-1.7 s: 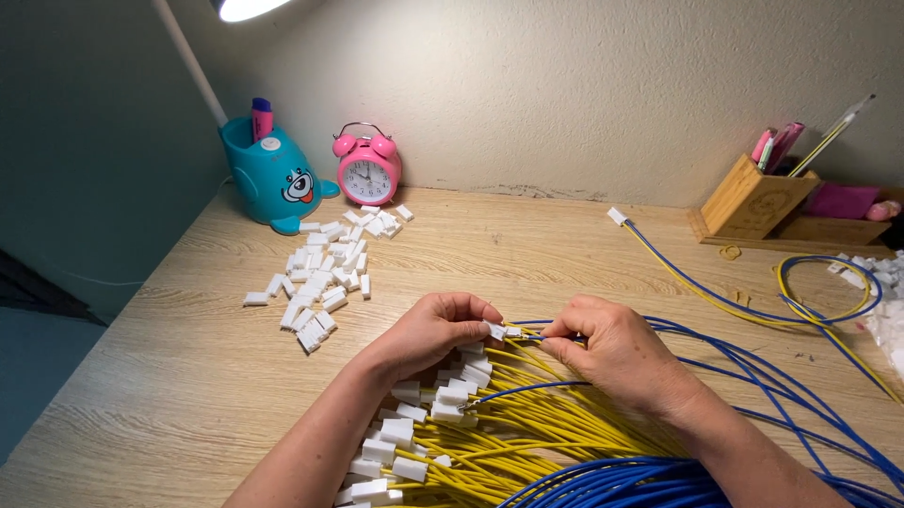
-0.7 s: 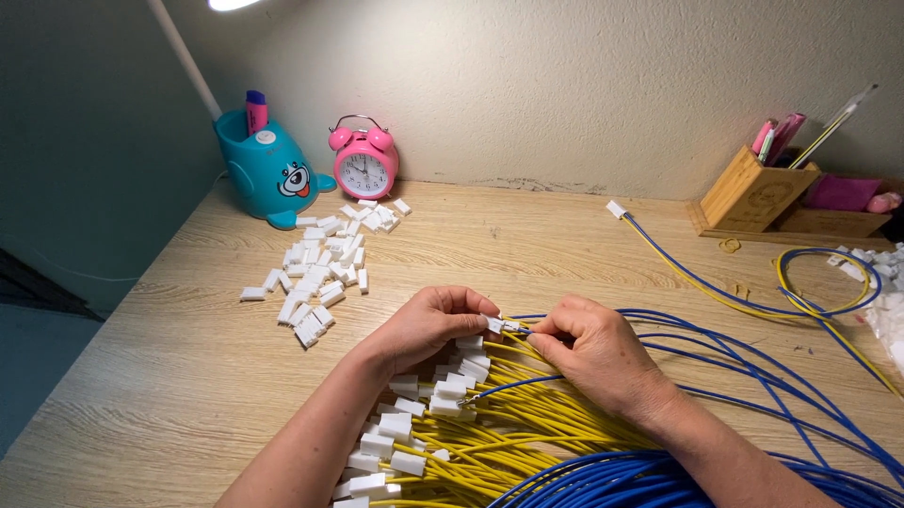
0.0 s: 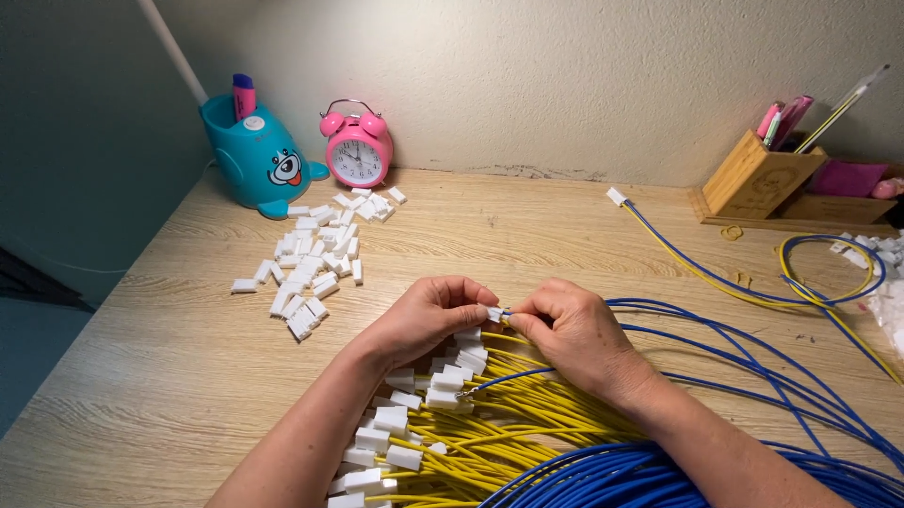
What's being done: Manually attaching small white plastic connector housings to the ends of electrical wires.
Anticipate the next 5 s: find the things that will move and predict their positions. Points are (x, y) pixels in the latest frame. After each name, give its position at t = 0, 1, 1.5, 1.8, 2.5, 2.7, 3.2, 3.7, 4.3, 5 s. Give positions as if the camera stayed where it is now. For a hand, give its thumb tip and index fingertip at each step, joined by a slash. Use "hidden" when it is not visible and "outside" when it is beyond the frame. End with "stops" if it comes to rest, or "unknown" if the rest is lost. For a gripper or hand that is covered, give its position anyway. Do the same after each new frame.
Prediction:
white connector on yellow wire: (494, 315) (507, 298) (507, 298) (507, 298) (507, 298) (507, 298) (507, 298) (507, 298) hidden hidden
blue wire with metal terminal: (528, 371) (494, 397) (534, 303) (528, 307) (521, 309) (522, 311) (516, 312) (512, 310) stops
left hand: (491, 317)/(498, 302) (486, 316)/(497, 308) (486, 314)/(493, 296) (485, 303)/(490, 296) (486, 322)/(487, 290) (486, 322)/(488, 290) (490, 324)/(491, 289) (488, 319)/(484, 285) (489, 314)/(486, 283) (484, 304)/(491, 293)
right hand: (514, 316)/(515, 325) (506, 391)/(513, 389) (545, 304)/(541, 304) (537, 311)/(532, 308) (527, 306)/(523, 304) (527, 313)/(526, 311) (524, 316)/(523, 317) (517, 311)/(523, 317) (519, 310)/(530, 316) (520, 306)/(521, 310)

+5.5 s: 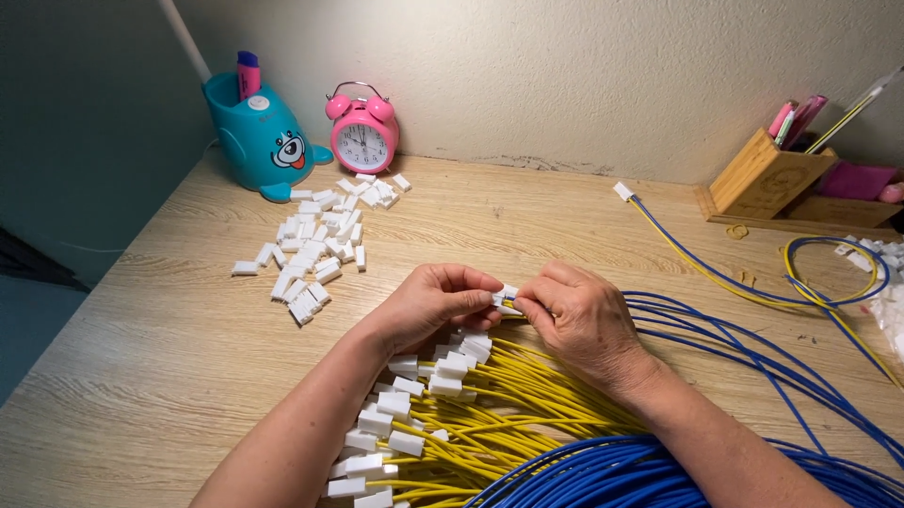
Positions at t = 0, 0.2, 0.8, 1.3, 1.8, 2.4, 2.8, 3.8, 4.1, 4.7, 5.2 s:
blue wire with metal terminal: (511, 299) (509, 300) (544, 291) hidden hidden hidden hidden hidden hidden hidden hidden
left hand: (494, 300)/(500, 290) (494, 303)/(500, 293) (486, 294)/(496, 272) (467, 294)/(491, 270) (479, 291)/(496, 275) (498, 291)/(506, 284) (500, 294)/(505, 286) (492, 310)/(505, 289) stops
right hand: (516, 299)/(524, 306) (513, 298)/(522, 308) (535, 294)/(528, 282) (543, 305)/(534, 306) (519, 335)/(533, 339) (536, 316)/(540, 315) (492, 424)/(499, 420) (558, 287)/(545, 287) (542, 292)/(537, 293) (543, 296)/(543, 295) (540, 299)/(541, 298)

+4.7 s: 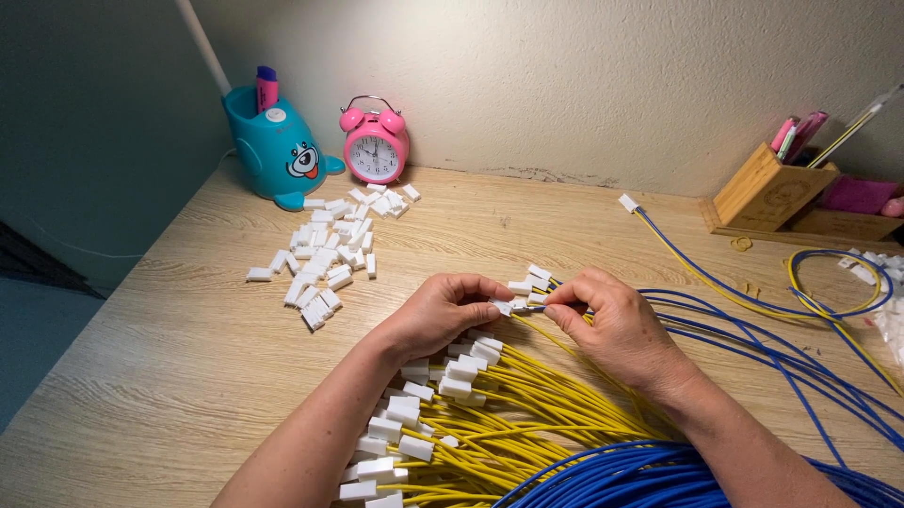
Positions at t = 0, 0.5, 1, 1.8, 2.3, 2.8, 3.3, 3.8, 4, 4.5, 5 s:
blue wire with metal terminal: hidden hidden hidden hidden hidden hidden hidden hidden hidden (523, 499) (481, 422)
left hand: (503, 318)/(513, 299) (502, 319)/(513, 299) (502, 319)/(512, 300) (504, 304)/(511, 275) (499, 306)/(511, 287) (497, 297)/(505, 285) (507, 300)/(513, 290) (506, 313)/(509, 308) stops
right hand: (550, 306)/(550, 306) (547, 310)/(548, 308) (532, 316)/(533, 317) (547, 302)/(539, 296) (524, 351)/(524, 360) (540, 334)/(539, 346) (542, 333)/(544, 341) (508, 427)/(510, 426) (507, 503)/(520, 498) (530, 495)/(539, 476) (499, 421)/(481, 421)

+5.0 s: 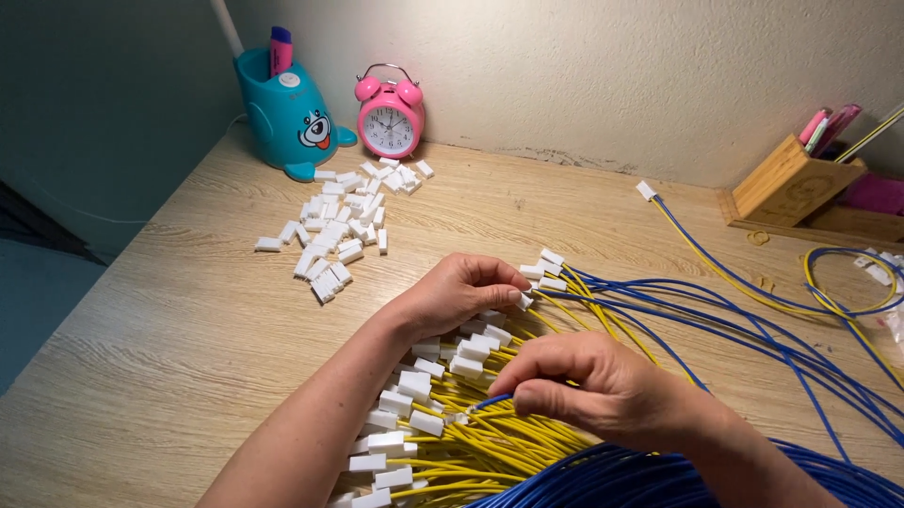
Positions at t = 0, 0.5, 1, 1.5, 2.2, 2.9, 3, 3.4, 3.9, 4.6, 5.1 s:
white connector on yellow wire: (524, 301) (522, 300) (521, 302) (520, 302) (521, 302) (522, 295) (522, 296) (522, 298) (555, 267) hidden hidden
blue wire with metal terminal: (497, 399) (548, 304) (560, 312) (559, 312) (552, 310) (534, 303) (534, 303) (531, 300) (582, 274) hidden hidden
left hand: (520, 296)/(527, 292) (519, 299)/(525, 290) (518, 298)/(525, 290) (518, 298)/(523, 290) (519, 297)/(522, 290) (521, 295)/(522, 288) (517, 295)/(520, 287) (518, 293)/(519, 286) (520, 291)/(527, 268) (514, 271)/(524, 278) (517, 288)/(523, 287)
right hand: (517, 400)/(496, 399) (559, 312)/(558, 316) (576, 322)/(575, 324) (573, 322)/(573, 326) (562, 319)/(565, 325) (544, 307)/(545, 314) (544, 306)/(545, 312) (538, 305)/(537, 311) (585, 281)/(575, 271) (561, 318)/(562, 323) (520, 440)/(522, 438)

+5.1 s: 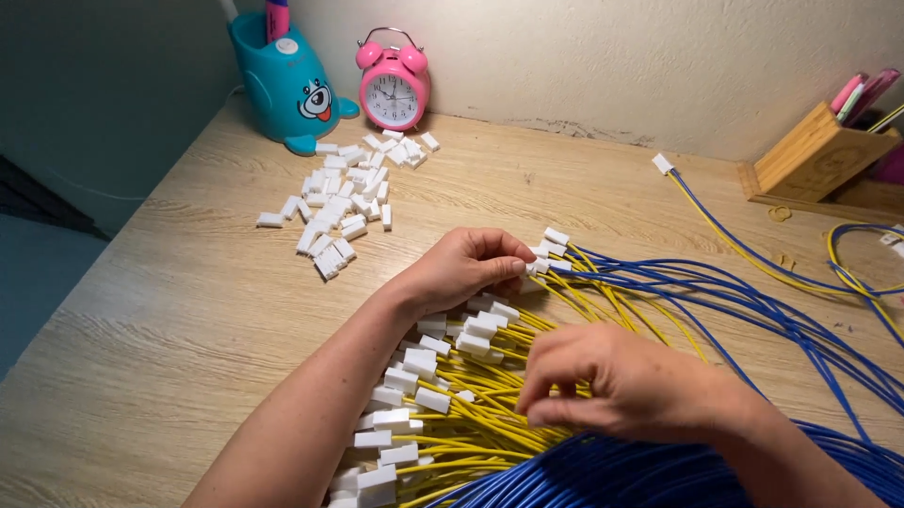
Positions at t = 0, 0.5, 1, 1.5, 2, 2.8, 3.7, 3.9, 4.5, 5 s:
blue wire with metal terminal: hidden (512, 420) (557, 277) (562, 273) (571, 282) (570, 283) (544, 279) (539, 274) (555, 269) hidden
right hand: (527, 419)/(528, 417) (534, 413)/(550, 417) (582, 283)/(569, 284) (578, 278)/(567, 279) (593, 292)/(585, 295) (592, 293)/(585, 295) (560, 288)/(557, 297) (553, 272)/(552, 281) (552, 273)/(553, 262) (539, 323)/(543, 330)

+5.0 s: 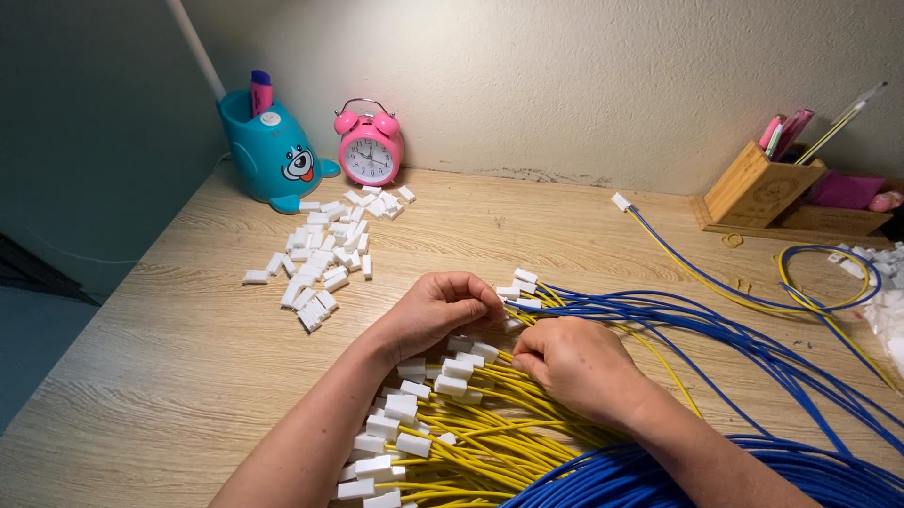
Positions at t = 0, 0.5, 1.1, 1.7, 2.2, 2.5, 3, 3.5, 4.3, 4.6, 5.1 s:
blue wire with metal terminal: hidden hidden hidden (536, 482) (553, 446) (489, 387) (531, 312) (542, 311) (537, 311) (523, 319) (510, 305)
left hand: (490, 303)/(496, 308) (495, 292)/(507, 297) (491, 307)/(500, 288) stops
right hand: (514, 360)/(520, 366) (539, 339)/(541, 343) outside/(523, 507) (541, 472)/(539, 469) (575, 445)/(579, 451) (513, 387)/(504, 400) (543, 313)/(536, 318) (560, 313)/(555, 310) (558, 317)/(553, 314) (536, 335)/(537, 336) (518, 310)/(522, 317)

